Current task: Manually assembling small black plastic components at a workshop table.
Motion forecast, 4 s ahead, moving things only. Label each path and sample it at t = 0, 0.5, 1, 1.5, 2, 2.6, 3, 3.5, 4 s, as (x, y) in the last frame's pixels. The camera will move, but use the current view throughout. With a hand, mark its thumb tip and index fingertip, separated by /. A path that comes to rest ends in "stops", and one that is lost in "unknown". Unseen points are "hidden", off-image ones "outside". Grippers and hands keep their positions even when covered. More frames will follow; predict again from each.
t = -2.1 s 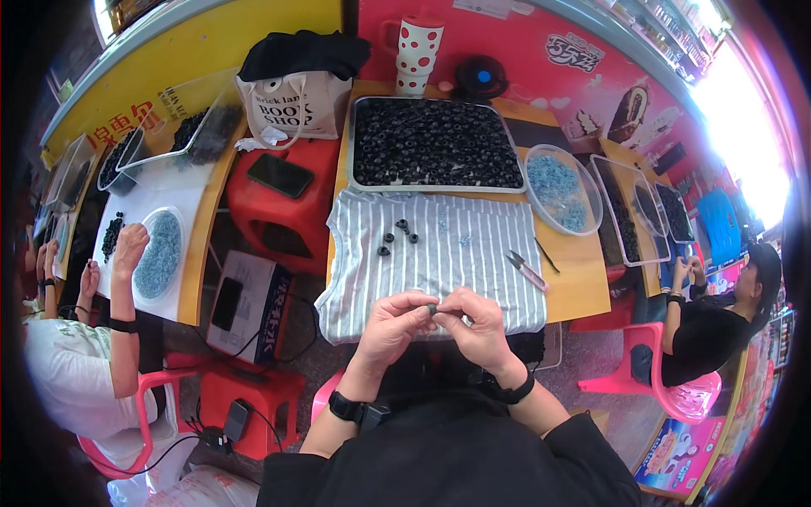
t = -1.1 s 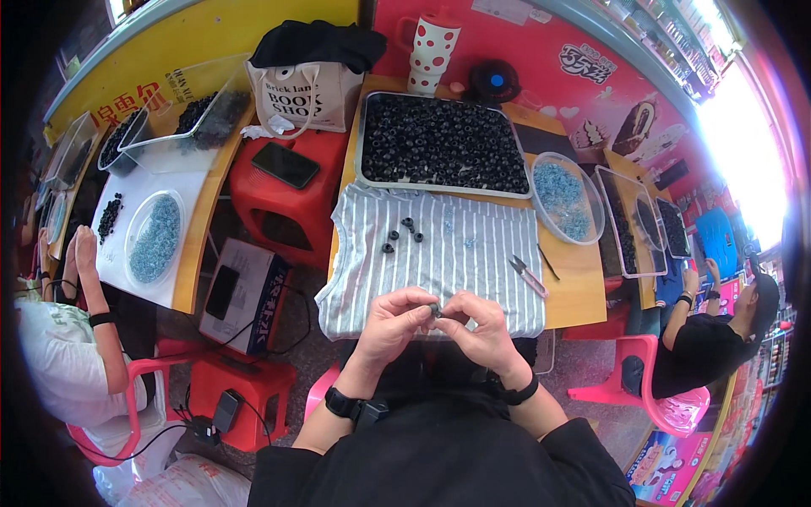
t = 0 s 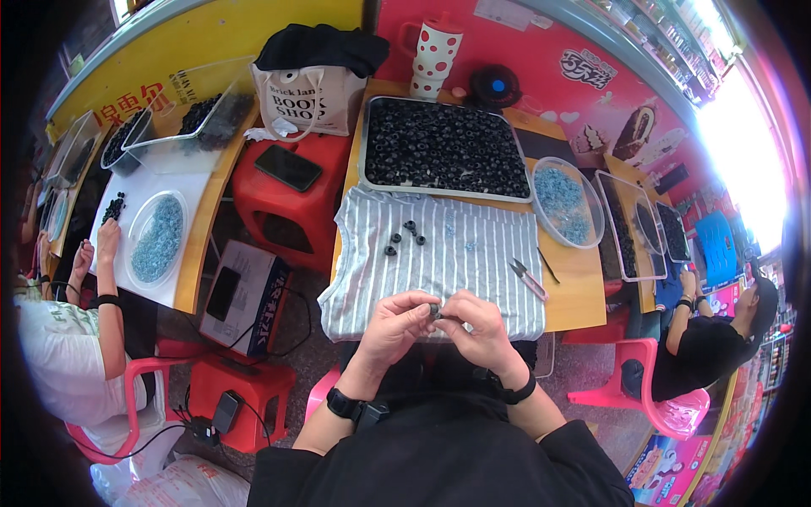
black plastic ring cap: (421, 240) (421, 240) (421, 240) (421, 240) (421, 240) (435, 275) (427, 300) stops
right hand: (442, 320)/(448, 318) (438, 326)/(450, 323) (439, 326)/(438, 307) (457, 320)/(461, 310) (568, 256)/(572, 242) (440, 280)/(444, 270) (452, 293)/(450, 284) (481, 259)/(480, 254) (472, 285)/(478, 282)

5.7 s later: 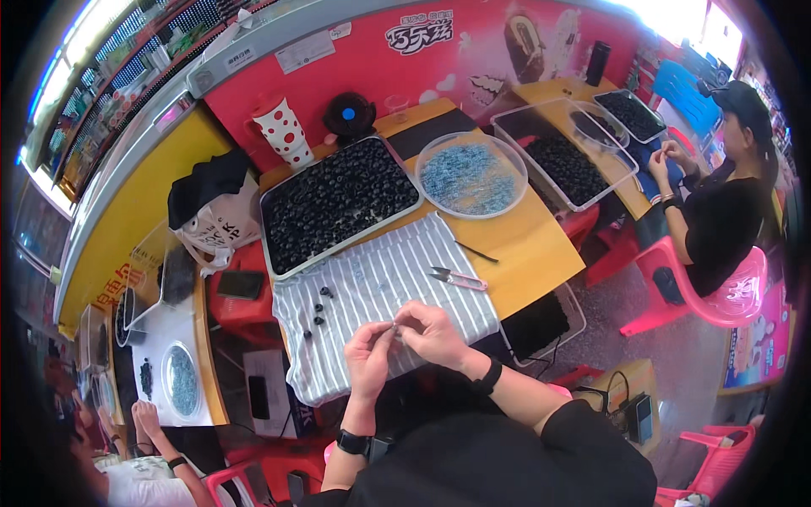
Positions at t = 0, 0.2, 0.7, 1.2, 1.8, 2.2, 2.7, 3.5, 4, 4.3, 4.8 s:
black plastic ring cap: (394, 328) (400, 329) (402, 326) (397, 326) (398, 327) (313, 328) (331, 333) (350, 346) stops
left hand: (393, 329)/(396, 325) (391, 328)/(395, 325) (395, 327)/(396, 323) (394, 331)/(394, 321) (384, 319)/(382, 310) (315, 332)/(311, 324) (336, 338)/(331, 325) (349, 346)/(354, 328) (351, 351)/(353, 338) (354, 348)/(356, 333) (355, 350)/(359, 335)
right hand: (404, 329)/(399, 324) (405, 325)/(404, 323) (407, 324)/(408, 322) (407, 324)/(411, 323) (410, 325)/(410, 324) (420, 316)/(417, 312) (436, 304)/(437, 305) (374, 347)/(371, 346) (373, 347)/(370, 347) (369, 350)/(366, 350) (388, 317)/(391, 312)

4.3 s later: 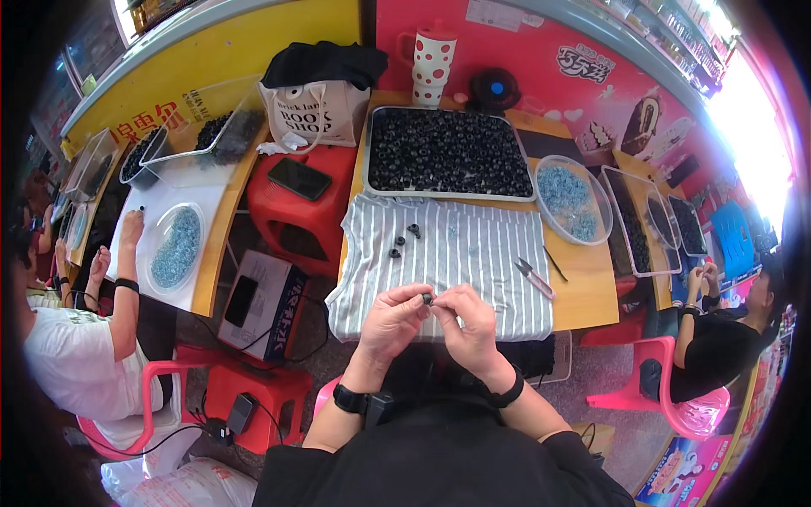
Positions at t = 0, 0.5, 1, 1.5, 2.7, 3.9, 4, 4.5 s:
left hand: (417, 300)/(426, 285) (419, 301)/(429, 288) (418, 295)/(428, 286) (421, 294)/(432, 284) (422, 302)/(429, 290) (422, 309)/(434, 287) (425, 306)/(438, 285) (429, 301)/(443, 288)
right hand: (438, 307)/(440, 306) (467, 283)/(471, 281) (469, 290)/(470, 287) (425, 241)/(434, 235) (436, 304)/(440, 302) (631, 232)/(640, 224) (630, 233)/(638, 224) (418, 238)/(411, 227)

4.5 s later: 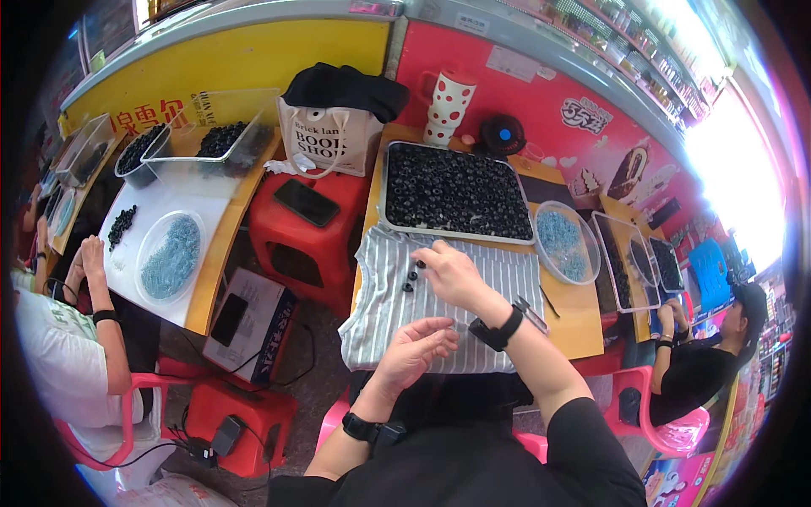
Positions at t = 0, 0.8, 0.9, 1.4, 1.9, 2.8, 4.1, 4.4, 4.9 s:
black plastic ring cap: (419, 264) (451, 334) (452, 335) (455, 337) (450, 332) (451, 331) (449, 333) (450, 335) (451, 344)
left hand: (438, 333)/(451, 321) (430, 339)/(437, 329) (431, 342)/(435, 330) (435, 343)/(437, 332) (434, 337)/(438, 328) (435, 338)/(441, 326) (434, 337)/(442, 328) (435, 339)/(443, 326) (445, 350)/(453, 333)
right hand: (427, 273)/(421, 262) (446, 343)/(445, 327) (449, 344)/(447, 329) (454, 346)/(453, 339) (486, 328)/(488, 327) (456, 336)/(455, 332) (480, 340)/(482, 338) (450, 344)/(454, 341) (452, 353)/(456, 343)

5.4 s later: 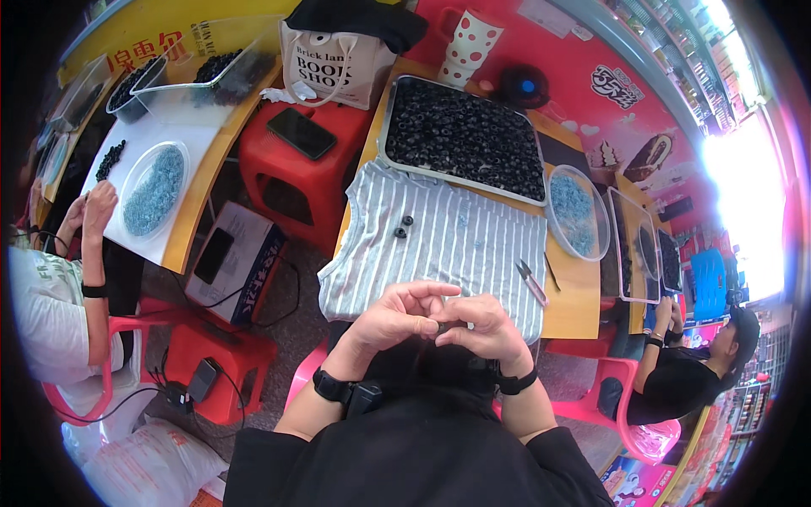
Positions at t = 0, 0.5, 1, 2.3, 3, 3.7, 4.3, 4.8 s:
black plastic ring cap: (400, 233) (400, 233) (400, 233) (432, 291) (426, 291) (433, 296) (424, 278) (429, 280)
left hand: (437, 326)/(458, 288) (431, 315)/(449, 287) (433, 299)/(447, 287) (432, 295)/(433, 284) (426, 299)/(426, 284) (428, 299)/(431, 290) (421, 286)/(425, 274) (422, 286)/(425, 269)
right hand: (440, 338)/(436, 321) (527, 292)/(537, 283) (494, 260)/(494, 248) (441, 299)/(440, 291) (444, 303)/(446, 299) (442, 299)/(442, 294) (492, 254)/(487, 244) (453, 289)/(459, 284)

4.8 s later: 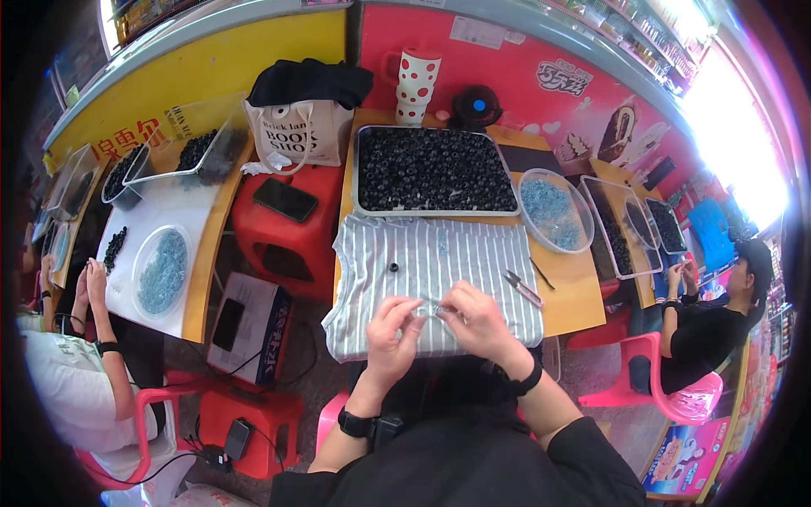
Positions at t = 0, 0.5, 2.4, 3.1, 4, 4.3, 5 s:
black plastic ring cap: (421, 311) (429, 322) (394, 308) (394, 308) (394, 308) (394, 308) (426, 321)
left hand: (415, 317)/(414, 301) (427, 322)/(431, 316) (420, 311)/(422, 326) (426, 314)/(425, 323) (418, 301)/(420, 294) (377, 314)/(376, 303) (421, 329)/(424, 311)
right hand: (445, 313)/(449, 307) (438, 329)/(443, 323) (446, 328)/(445, 322) (441, 321)/(440, 323) (466, 330)/(469, 329) (468, 330)/(471, 328) (461, 325)/(464, 324)

